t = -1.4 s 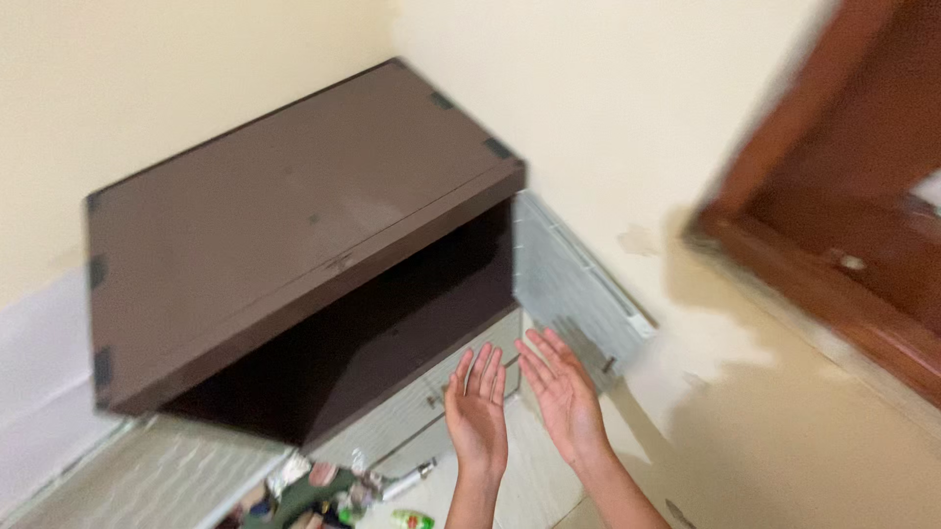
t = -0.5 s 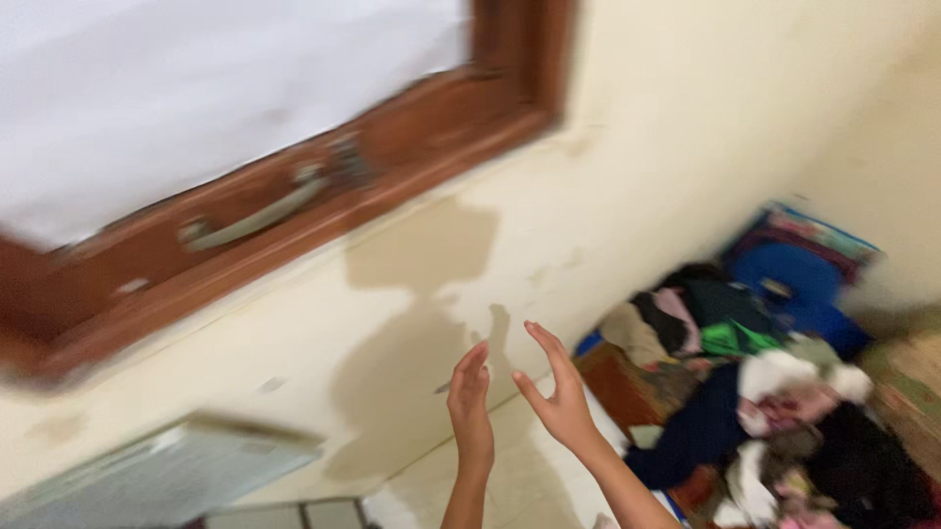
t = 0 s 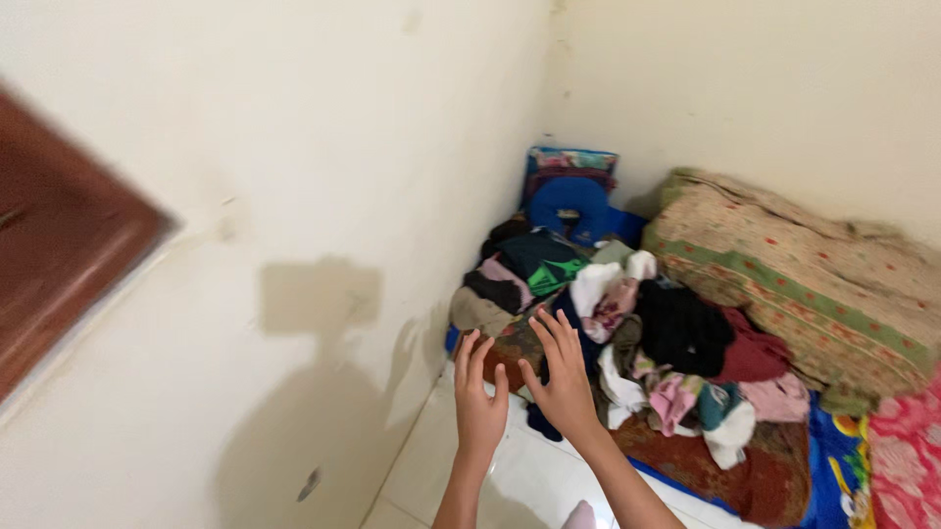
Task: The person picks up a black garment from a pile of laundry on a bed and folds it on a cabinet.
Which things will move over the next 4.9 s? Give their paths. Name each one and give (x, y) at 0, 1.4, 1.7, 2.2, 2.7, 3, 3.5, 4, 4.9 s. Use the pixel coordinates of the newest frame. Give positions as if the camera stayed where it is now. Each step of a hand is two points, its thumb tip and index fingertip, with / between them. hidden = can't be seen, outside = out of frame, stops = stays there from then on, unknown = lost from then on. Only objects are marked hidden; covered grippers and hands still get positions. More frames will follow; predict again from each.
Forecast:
black garment with white logo: (682, 326) (682, 326) (682, 326) (679, 329) (687, 322) (704, 305) (729, 276) (640, 268) (406, 447)
left hand: (499, 364)/(491, 338) (699, 304)/(697, 273) (678, 306)/(676, 280) (667, 312)/(664, 295) (681, 322)/(667, 310) (713, 301)/(700, 291) (755, 235)/(749, 236) (637, 214)/(626, 195) (350, 475)/(352, 442)
right hand: (521, 361)/(532, 319) (716, 320)/(742, 308) (688, 318)/(713, 308) (670, 320)/(696, 312) (689, 323)/(703, 310) (718, 305)/(735, 289) (755, 241)/(782, 220) (674, 238)/(696, 210) (377, 462)/(352, 417)

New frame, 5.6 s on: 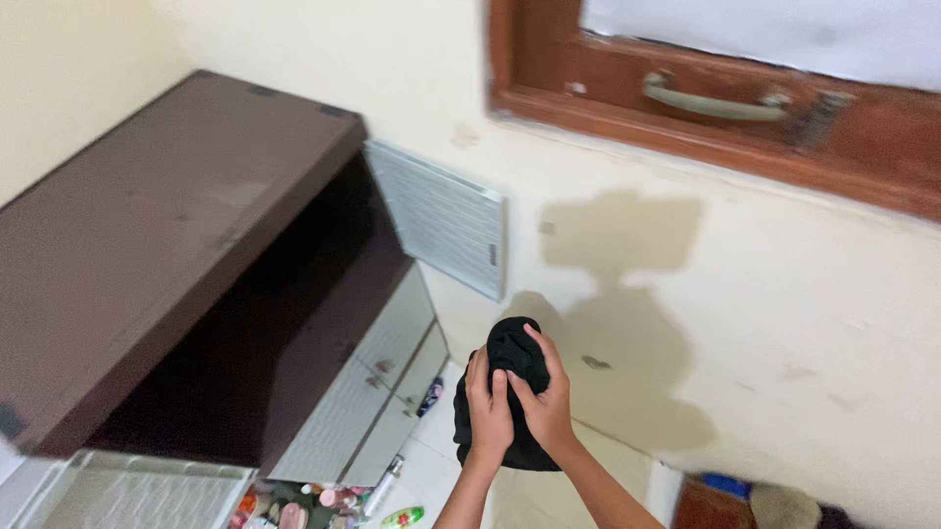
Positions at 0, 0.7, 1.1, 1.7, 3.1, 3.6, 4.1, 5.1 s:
black garment with white logo: (512, 394) (389, 340) (356, 309) (109, 153) (199, 224) (195, 214) (186, 213) (173, 199)
left hand: (500, 366)/(497, 341) (365, 317)/(344, 305) (296, 282)/(280, 264) outside (72, 184)/(18, 173) (65, 191)/(5, 174) (64, 195)/(9, 176) (82, 176)/(68, 160)
right hand: (512, 373)/(528, 330) (378, 312)/(370, 273) (365, 317)/(327, 254) (15, 47)/outside (103, 109)/(92, 88) (113, 100)/(69, 84) (88, 180)/(83, 140) (152, 194)/(120, 162)

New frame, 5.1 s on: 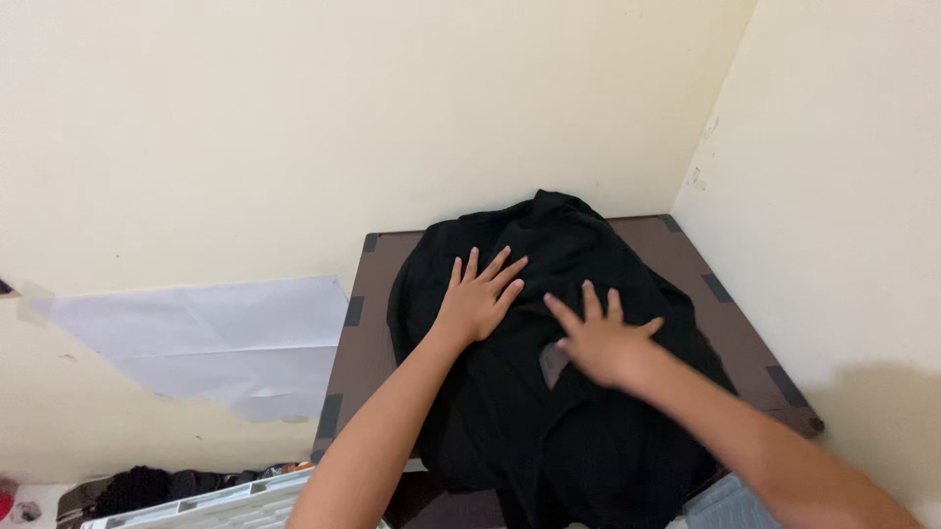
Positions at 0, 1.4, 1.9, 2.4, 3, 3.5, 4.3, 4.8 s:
black garment with white logo: (556, 353) (555, 361) (549, 357) (549, 364) (547, 355) (533, 345) (524, 328) (513, 312)
left hand: (519, 287)/(522, 262) (555, 339)/(560, 292) (558, 343)/(559, 295) (550, 281)/(529, 281) (556, 302)/(548, 273) (555, 311)/(543, 281) (515, 287)/(526, 251) (511, 295)/(500, 261)
right hand: (548, 348)/(551, 296) (633, 282)/(626, 272) (613, 296)/(598, 275) (580, 296)/(569, 284) (601, 283)/(607, 265) (562, 228)/(558, 218) (520, 340)/(551, 292) (566, 292)/(550, 264)

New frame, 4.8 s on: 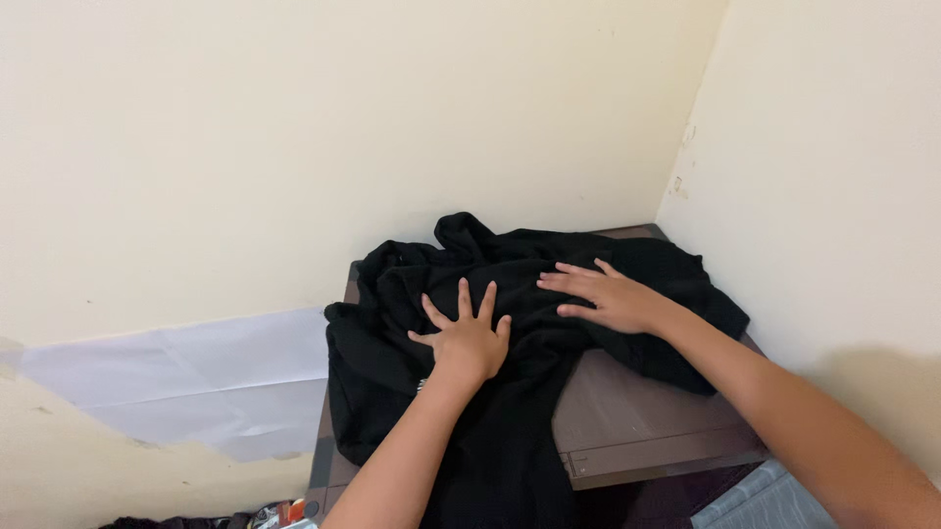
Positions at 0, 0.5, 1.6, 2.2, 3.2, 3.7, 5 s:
black garment with white logo: (507, 338) (502, 336) (502, 326) (508, 333) (534, 342) (520, 337) (506, 328)
left hand: (504, 321)/(491, 285) (508, 299)/(491, 269) (603, 398)/(616, 374) (544, 322)/(537, 278) (550, 364)/(545, 323) (562, 330)/(541, 293) (588, 444)/(604, 347)
right hand: (560, 314)/(541, 285) (588, 353)/(572, 306) (569, 275)/(579, 242) (559, 317)/(576, 265) (586, 312)/(590, 272) (572, 324)/(568, 285) (615, 329)/(617, 328)

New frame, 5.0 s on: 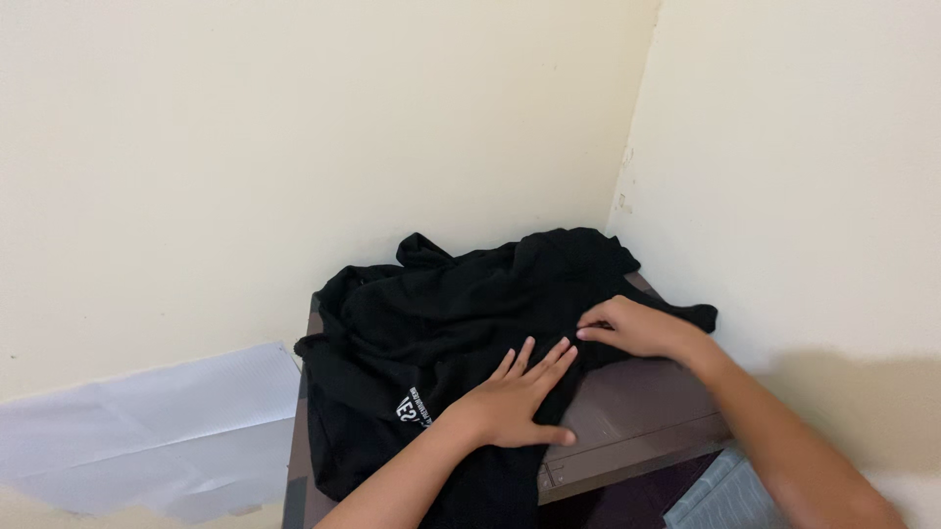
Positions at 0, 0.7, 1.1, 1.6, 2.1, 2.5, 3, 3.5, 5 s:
black garment with white logo: (478, 345) (487, 346) (482, 347) (480, 340) (481, 341) (490, 352) (496, 352) (482, 360) (479, 358)
left hand: (566, 449)/(572, 354) (554, 345)/(573, 354) (539, 379)/(532, 330) (558, 405)/(553, 387) (546, 355)/(543, 370) (548, 366)/(542, 336) (560, 437)/(543, 347) (476, 410)/(489, 348) (565, 436)/(553, 361)
right hand: (581, 337)/(582, 336) (578, 335)/(570, 305) (552, 319)/(550, 289) (553, 313)/(550, 291) (578, 385)/(565, 351) (642, 375)/(615, 376) (553, 350)/(537, 321) (563, 360)/(551, 327) (652, 343)/(683, 331)

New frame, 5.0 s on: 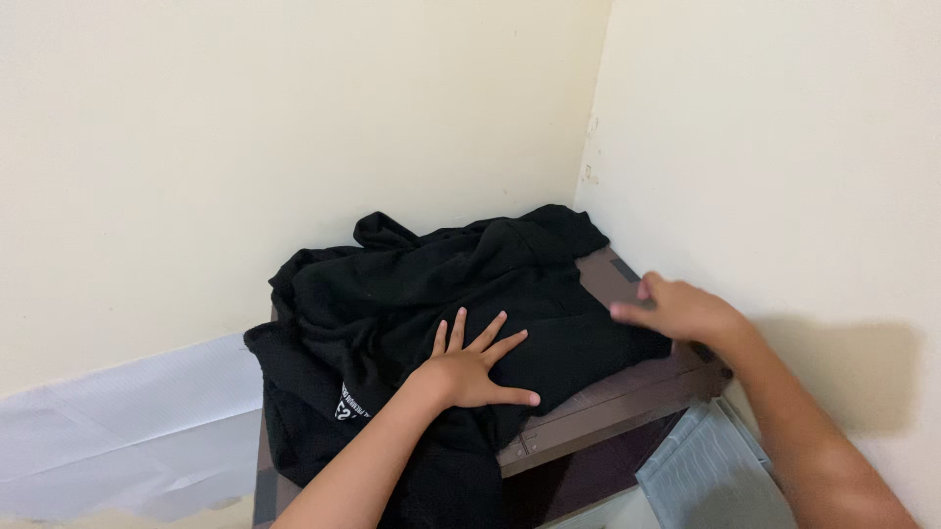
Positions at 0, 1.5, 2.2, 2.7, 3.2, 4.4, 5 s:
black garment with white logo: (448, 338) (490, 354) (494, 349) (491, 356) (485, 364) (482, 365) (482, 375)
left hand: (534, 409)/(522, 336) (522, 383)/(489, 320) (489, 362)/(458, 315) (481, 358)/(458, 306) (418, 412)/(399, 365) (377, 317)/(387, 297) (382, 364)/(370, 331)
right hand: (618, 313)/(648, 299) (501, 315)/(489, 292) (492, 340)/(483, 304) (516, 311)/(509, 276) (517, 306)/(512, 275) (482, 356)/(467, 316) (496, 338)/(488, 290)

